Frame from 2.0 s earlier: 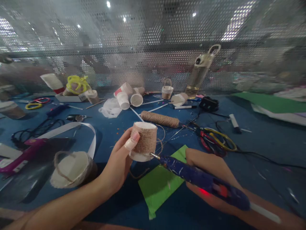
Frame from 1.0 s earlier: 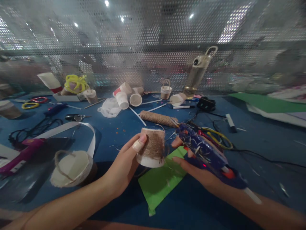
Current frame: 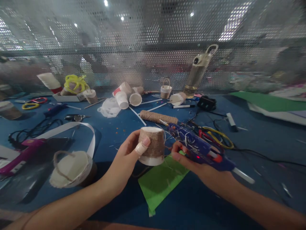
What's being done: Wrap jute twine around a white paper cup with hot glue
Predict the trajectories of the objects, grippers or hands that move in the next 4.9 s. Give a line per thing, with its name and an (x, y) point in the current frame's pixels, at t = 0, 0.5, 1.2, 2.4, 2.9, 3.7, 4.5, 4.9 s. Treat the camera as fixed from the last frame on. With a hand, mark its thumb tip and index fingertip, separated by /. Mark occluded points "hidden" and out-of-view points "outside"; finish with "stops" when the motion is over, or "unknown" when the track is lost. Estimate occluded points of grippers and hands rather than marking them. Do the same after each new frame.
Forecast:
twine-wrapped white paper cup: (152, 146) (155, 148) (156, 148) (152, 144) (143, 139) (141, 138) stops
blue hot glue gun: (200, 147) (196, 144) (198, 149) (227, 173) (206, 166) (205, 170) (204, 176) (204, 171)
left hand: (147, 137)/(151, 133) (149, 138)/(153, 131) (151, 140)/(157, 133) (142, 134)/(154, 129) (141, 132)/(147, 126) (138, 134)/(141, 123) (139, 134)/(142, 125) (139, 133)/(141, 122)
right hand: (171, 153)/(176, 152) (172, 152)/(177, 150) (172, 152)/(179, 150) (183, 166)/(197, 168) (181, 163)/(189, 168) (185, 167)/(198, 173) (184, 171)/(198, 175) (185, 167)/(199, 173)

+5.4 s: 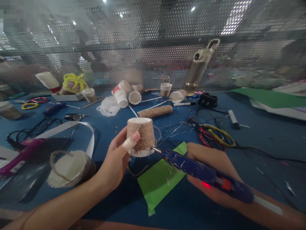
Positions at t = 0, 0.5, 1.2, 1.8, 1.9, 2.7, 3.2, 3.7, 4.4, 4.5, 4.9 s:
twine-wrapped white paper cup: (141, 137) (140, 136) (146, 141) (152, 143) (151, 142) (148, 141) (148, 141) (153, 144) (157, 148) stops
blue hot glue gun: (206, 174) (204, 168) (207, 155) (194, 142) (194, 142) (201, 143) (200, 140) (196, 139) stops
left hand: (138, 131)/(143, 121) (132, 129)/(142, 123) (139, 132)/(149, 127) (145, 134)/(153, 130) (145, 133)/(153, 129) (146, 134)/(149, 130) (146, 136)/(148, 128) (150, 139)/(151, 131) (152, 142)/(156, 133) (153, 143)/(156, 134) (158, 147)/(158, 134)
right hand: (185, 169)/(200, 174) (184, 164)/(197, 172) (181, 155)/(187, 155) (170, 158)/(172, 142) (169, 156)/(172, 145) (172, 154)/(184, 156) (175, 149)/(183, 154) (174, 150)/(183, 149) (172, 152)/(179, 151) (172, 152)/(178, 151) (173, 150)/(175, 148)

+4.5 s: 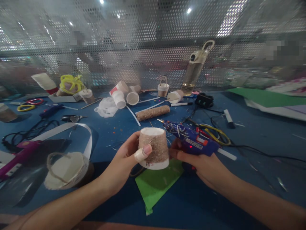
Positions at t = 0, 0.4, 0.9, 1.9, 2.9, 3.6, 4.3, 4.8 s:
twine-wrapped white paper cup: (154, 148) (152, 148) (151, 143) (140, 135) (138, 134) (139, 134) (137, 134) (137, 134)
blue hot glue gun: (191, 138) (192, 140) (193, 140) (203, 165) (201, 171) (201, 172) (200, 166) (199, 164)
left hand: (149, 143)/(153, 134) (155, 147)/(154, 134) (149, 140)/(151, 131) (132, 131)/(137, 119) (137, 134)/(135, 121) (136, 134)/(136, 121) (131, 129)/(136, 120) (128, 129)/(134, 123)
right hand: (169, 152)/(175, 151) (169, 149)/(172, 148) (173, 150)/(176, 148) (177, 163)/(183, 165) (181, 169)/(193, 172) (181, 169)/(195, 173) (182, 164)/(195, 171) (181, 163)/(193, 169)

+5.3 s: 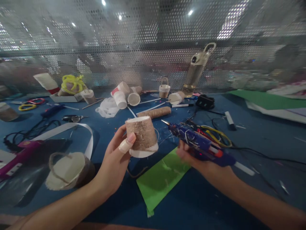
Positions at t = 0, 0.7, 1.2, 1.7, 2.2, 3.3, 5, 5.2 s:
twine-wrapped white paper cup: (142, 136) (145, 137) (145, 138) (145, 139) (150, 144) (154, 147) (164, 170) (156, 152)
blue hot glue gun: (200, 143) (196, 140) (195, 141) (219, 144) (213, 143) (198, 144) (208, 133) (210, 129)
left hand: (133, 132)/(137, 126) (137, 132)/(142, 128) (140, 134)/(140, 126) (141, 135)/(142, 126) (142, 136)/(148, 134) (146, 140)/(153, 132) (164, 165)/(171, 151) (148, 139)/(159, 138)
right hand: (177, 148)/(188, 152) (169, 151)/(178, 150) (171, 148)/(175, 148) (180, 151)/(194, 152) (178, 150)/(187, 153) (173, 153)/(179, 151) (182, 138)/(184, 142) (186, 132)/(188, 137)

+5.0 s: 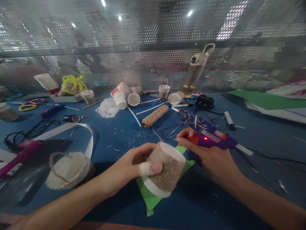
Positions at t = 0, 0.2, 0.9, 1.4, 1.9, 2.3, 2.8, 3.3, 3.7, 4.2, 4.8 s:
twine-wrapped white paper cup: (164, 169) (155, 152) (150, 150) (152, 152) (153, 154) (149, 145) (142, 139) (139, 138) (140, 139) (138, 138) (141, 140)
blue hot glue gun: (207, 132) (209, 129) (193, 141) (192, 139) (202, 136) (263, 145) (223, 172) (209, 178) (205, 184) (203, 178) (204, 183)
left hand: (163, 164)/(170, 151) (148, 139)/(159, 137) (148, 139)/(153, 135) (148, 139)/(158, 137) (147, 142)/(158, 137) (143, 135)/(154, 132) (131, 127)/(145, 127) (130, 128)/(141, 124) (136, 133)/(139, 123) (133, 132)/(136, 121) (134, 131)/(141, 122)
right hand: (181, 137)/(183, 142) (186, 132)/(187, 137) (174, 146)/(180, 141) (172, 147)/(173, 145) (178, 140)/(178, 143) (215, 149)/(220, 155) (190, 167)/(192, 169) (188, 173)/(200, 178) (189, 177)/(198, 180) (186, 171)/(197, 176) (194, 181)/(198, 180)

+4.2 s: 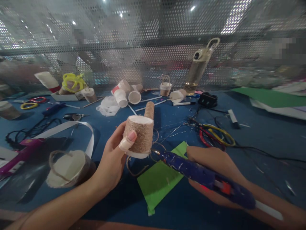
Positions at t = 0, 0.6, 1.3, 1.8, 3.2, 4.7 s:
twine-wrapped white paper cup: (139, 136) (142, 138) (140, 138) (144, 140) (152, 142) (154, 145)
blue hot glue gun: (207, 178) (207, 183) (204, 179) (201, 154) (202, 169) (198, 142)
left hand: (134, 130)/(137, 119) (134, 129)/(142, 120) (137, 130)/(144, 124) (141, 131)/(149, 127) (149, 134)/(152, 128) (156, 143)/(151, 130)
right hand: (189, 171)/(200, 176) (197, 181)/(201, 180) (186, 174)/(200, 177) (175, 159)/(180, 156) (176, 161)/(177, 154) (173, 149)/(178, 148)

